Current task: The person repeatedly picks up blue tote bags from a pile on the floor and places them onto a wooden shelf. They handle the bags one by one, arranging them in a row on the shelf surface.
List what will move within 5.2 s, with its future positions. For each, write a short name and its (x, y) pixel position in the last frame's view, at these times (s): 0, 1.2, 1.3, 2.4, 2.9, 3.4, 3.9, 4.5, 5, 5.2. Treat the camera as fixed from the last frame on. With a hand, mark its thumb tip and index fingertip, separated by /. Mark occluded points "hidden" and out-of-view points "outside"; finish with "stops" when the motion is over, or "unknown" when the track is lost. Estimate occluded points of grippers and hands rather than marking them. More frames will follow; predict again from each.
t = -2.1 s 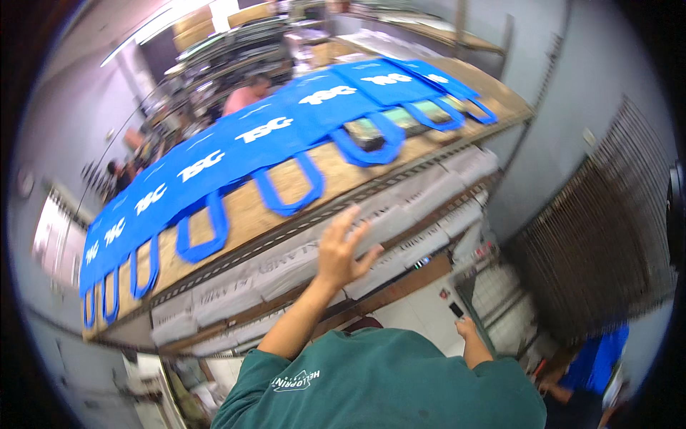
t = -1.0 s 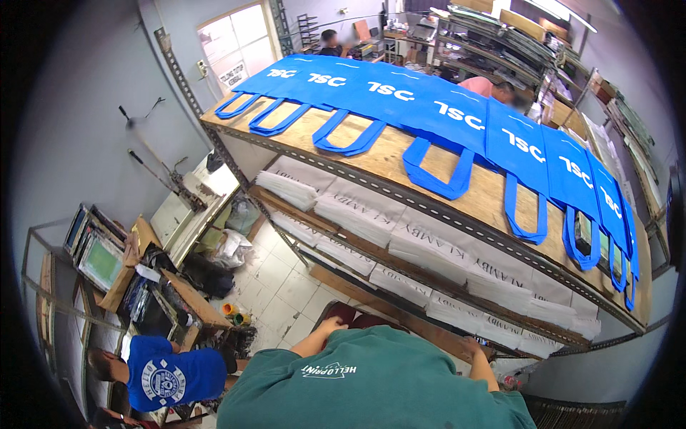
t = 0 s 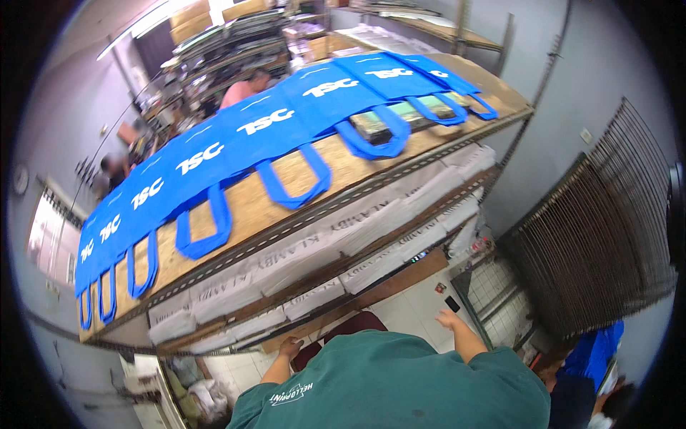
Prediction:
blue TSC tote bag: hidden hidden hidden hidden hidden (517, 326) (512, 276) (470, 226) (470, 236) (478, 217)
left hand: (304, 343)/(296, 340) (296, 212)/(305, 203) (296, 212)/(306, 204) (301, 214)/(305, 205) (295, 213)/(300, 207) (354, 243)/(348, 237) (503, 274)/(495, 276) (470, 204)/(467, 199) (473, 206)/(478, 198) (476, 192)/(478, 188)
right hand: (434, 319)/(439, 311) (444, 380)/(450, 380) (445, 380)/(450, 380) (486, 334)/(488, 330) (499, 353)/(493, 355) (528, 357)/(516, 346) (520, 296)/(512, 283) (463, 278)/(451, 276) (462, 281)/(456, 274) (469, 272)/(467, 266)

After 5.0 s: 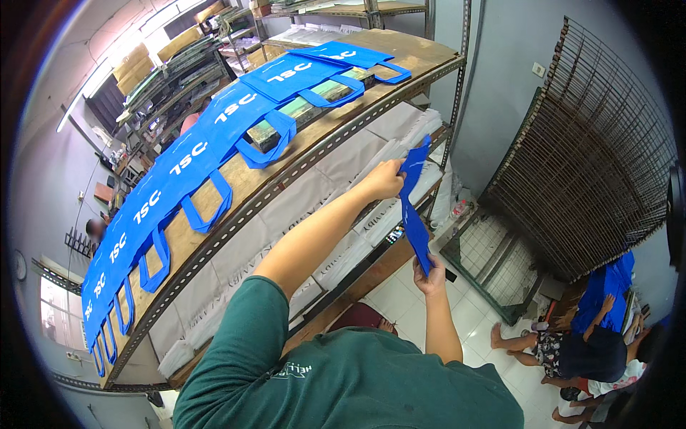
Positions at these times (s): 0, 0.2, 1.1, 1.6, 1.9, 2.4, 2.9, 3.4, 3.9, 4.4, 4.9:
blue TSC tote bag: (414, 209) (417, 188) (409, 11) (381, 31) (373, 38) (371, 44) (373, 44) (373, 43) (379, 43) stops
left hand: (401, 178)/(407, 168) (398, 163)/(402, 158) (339, 160)/(359, 137) (335, 155)/(355, 142) (338, 160)/(357, 146) (338, 160)/(355, 145) (337, 163)/(354, 146) (340, 159)/(353, 146) (342, 156)/(357, 147) (325, 149)/(350, 137) (331, 148)/(351, 134)
right hand: (425, 257)/(418, 251) (431, 246)/(428, 239) (434, 48)/(443, 34) (394, 42)/(402, 29) (388, 41)/(395, 33) (391, 44)/(397, 40) (401, 50)/(410, 52) (400, 53)/(402, 55) (408, 39)/(411, 38) (467, 305)/(461, 312) (481, 314)/(472, 317)

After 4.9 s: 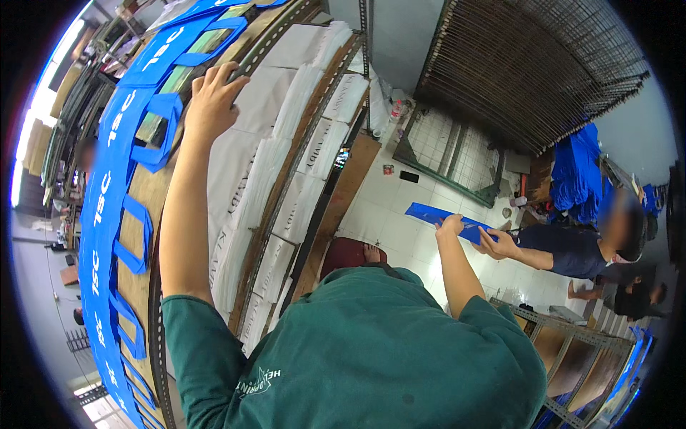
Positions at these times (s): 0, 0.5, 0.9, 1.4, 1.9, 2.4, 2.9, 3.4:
blue TSC tote bag: (450, 221) (383, 133) (268, 183) (104, 333) hidden hidden outside outside
left hand: (230, 105)/(245, 79) (356, 180)/(337, 158) (207, 237)/(179, 184) unknown
right hand: (462, 212)/(453, 216) (440, 163)/(423, 144) (436, 184)/(360, 150) (296, 186)/(267, 112) unknown

